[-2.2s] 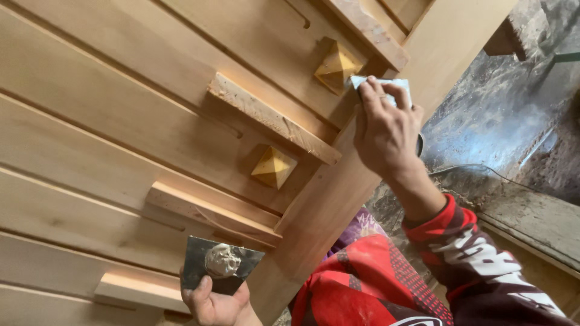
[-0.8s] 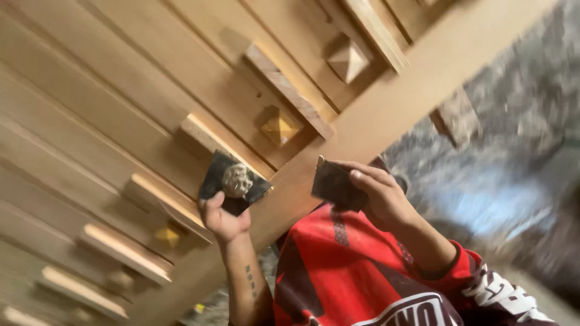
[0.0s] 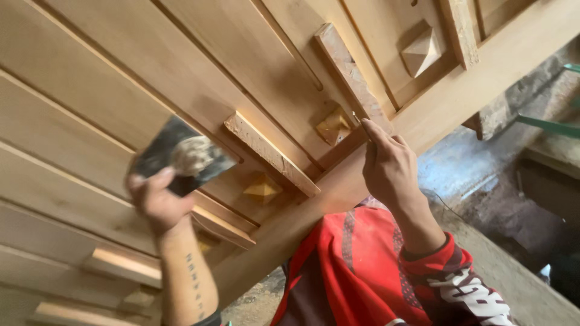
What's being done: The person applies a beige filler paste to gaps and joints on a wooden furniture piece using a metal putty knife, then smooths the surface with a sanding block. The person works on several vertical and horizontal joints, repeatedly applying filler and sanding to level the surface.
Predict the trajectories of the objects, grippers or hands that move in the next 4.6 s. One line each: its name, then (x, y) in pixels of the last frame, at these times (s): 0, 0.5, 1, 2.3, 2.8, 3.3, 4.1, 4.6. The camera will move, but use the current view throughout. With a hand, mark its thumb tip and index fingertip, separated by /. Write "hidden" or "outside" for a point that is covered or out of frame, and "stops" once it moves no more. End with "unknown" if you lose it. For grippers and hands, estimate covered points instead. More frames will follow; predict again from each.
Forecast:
wide dark metal putty plate: (181, 157) (198, 180) (188, 198) (203, 197) (204, 197) (209, 201) (277, 190) (284, 191)
small metal scraper blade: (367, 134) (354, 137) (349, 131) (354, 136) (358, 133) (361, 138) (325, 225) (332, 216)
left hand: (163, 176)/(162, 145) (174, 194)/(173, 171) (169, 211)/(172, 190) (182, 210)/(183, 189) (183, 209)/(188, 194) (188, 212)/(192, 198) (264, 194)/(269, 181) (263, 193)/(268, 176)
right hand: (369, 142)/(362, 121) (347, 160)/(342, 130) (358, 141)/(347, 122) (350, 130)/(346, 122) (362, 139)/(353, 124) (361, 134)/(357, 124) (336, 235)/(325, 200) (347, 245)/(339, 210)

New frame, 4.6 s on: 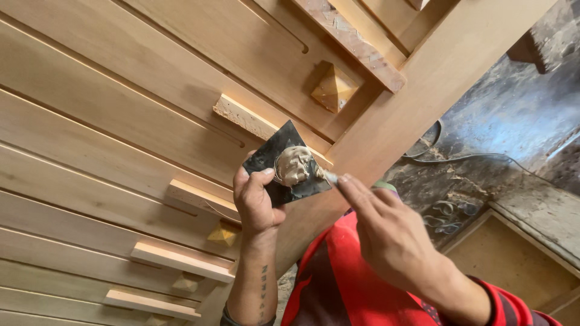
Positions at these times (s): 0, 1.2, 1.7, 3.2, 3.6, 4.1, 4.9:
wide dark metal putty plate: (288, 166) (230, 135) (232, 144) (230, 162) (238, 165) (229, 165) (261, 169)
small metal scraper blade: (340, 185) (347, 130) (337, 111) (322, 129) (353, 123) (349, 123) (343, 163)
left hand: (266, 169)/(269, 152) (218, 152)/(216, 141) (215, 162)/(214, 147) (214, 176)/(214, 153) (216, 180)/(213, 161) (212, 180)/(201, 161) (245, 182)/(244, 154)
right hand: (362, 216)/(345, 177) (356, 133)/(352, 113) (320, 132)/(339, 105) (327, 137)/(328, 109) (361, 129)/(364, 105) (360, 127)/(363, 102) (357, 168)/(350, 141)

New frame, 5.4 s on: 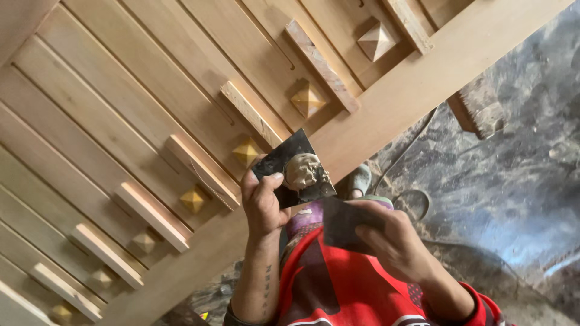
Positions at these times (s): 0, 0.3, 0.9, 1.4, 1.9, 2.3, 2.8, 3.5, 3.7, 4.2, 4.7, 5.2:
wide dark metal putty plate: (295, 170) (362, 199) (396, 216) (507, 157) outside outside outside outside outside outside outside hidden
small metal scraper blade: (350, 225) (424, 262) (479, 242) outside outside outside hidden hidden hidden hidden hidden hidden
left hand: (276, 177)/(277, 162) (346, 214)/(331, 193) (380, 204)/(383, 199) (499, 163)/(509, 149) outside outside unknown
right hand: (366, 227)/(350, 206) (445, 269)/(429, 251) (490, 240)/(482, 224) outside outside outside unknown

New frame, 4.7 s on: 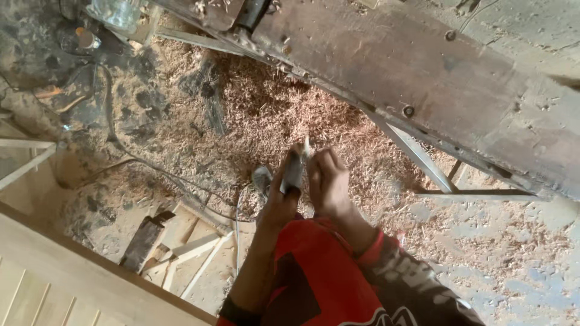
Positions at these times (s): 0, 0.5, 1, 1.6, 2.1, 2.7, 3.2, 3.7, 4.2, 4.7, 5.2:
wide dark metal putty plate: (292, 172) (291, 136) (265, 143) (221, 147) (262, 145) (253, 154) (285, 165) (282, 165) (299, 182) (274, 163) (290, 158)
small metal scraper blade: (309, 152) (294, 146) (317, 122) (297, 138) (260, 144) (300, 118) (306, 131) (344, 169) (348, 172) (367, 152) (332, 139)
left hand: (294, 178)/(298, 152) (298, 150)/(296, 149) (272, 158)/(267, 131) (197, 145)/(236, 131) (270, 165)/(272, 138) (266, 173)/(259, 131) (312, 197)/(292, 140) (309, 205)/(287, 143) (317, 218)/(292, 158) (290, 182)/(262, 144) (306, 183)/(282, 140)
right hand: (315, 167)/(310, 172) (309, 147)/(302, 152) (328, 117)/(321, 122) (311, 135)/(306, 141) (261, 165)/(254, 161) (324, 119)/(320, 117) (310, 119)/(297, 121) (344, 151)/(336, 147) (340, 159)/(339, 135) (357, 129)/(366, 123) (344, 135)/(347, 124)

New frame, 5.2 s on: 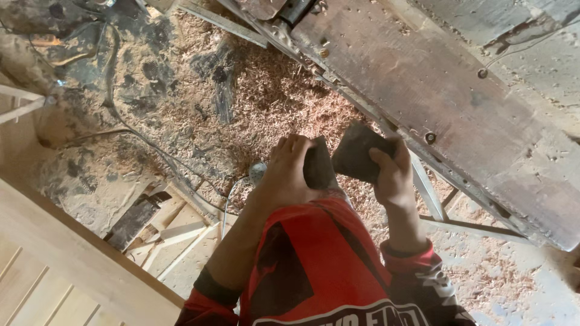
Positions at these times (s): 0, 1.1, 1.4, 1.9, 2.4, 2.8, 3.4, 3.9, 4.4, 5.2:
wide dark metal putty plate: (318, 164) (293, 148) (266, 125) (230, 130) (179, 125) (129, 104) outside outside outside outside
small metal scraper blade: (361, 153) (345, 167) (335, 140) (303, 114) (167, 120) (108, 74) outside outside outside outside
left hand: (330, 192)/(313, 145) (290, 168)/(291, 129) (284, 161)/(253, 104) (233, 132)/(230, 112) (192, 140)/(183, 102) (147, 118)/(109, 78) (81, 9)/outside outside outside outside
right hand: (375, 151)/(379, 141) (343, 158)/(343, 143) (337, 136)/(337, 117) (305, 119)/(307, 104) (177, 133)/(144, 111) (125, 89)/(89, 64) outside outside outside outside

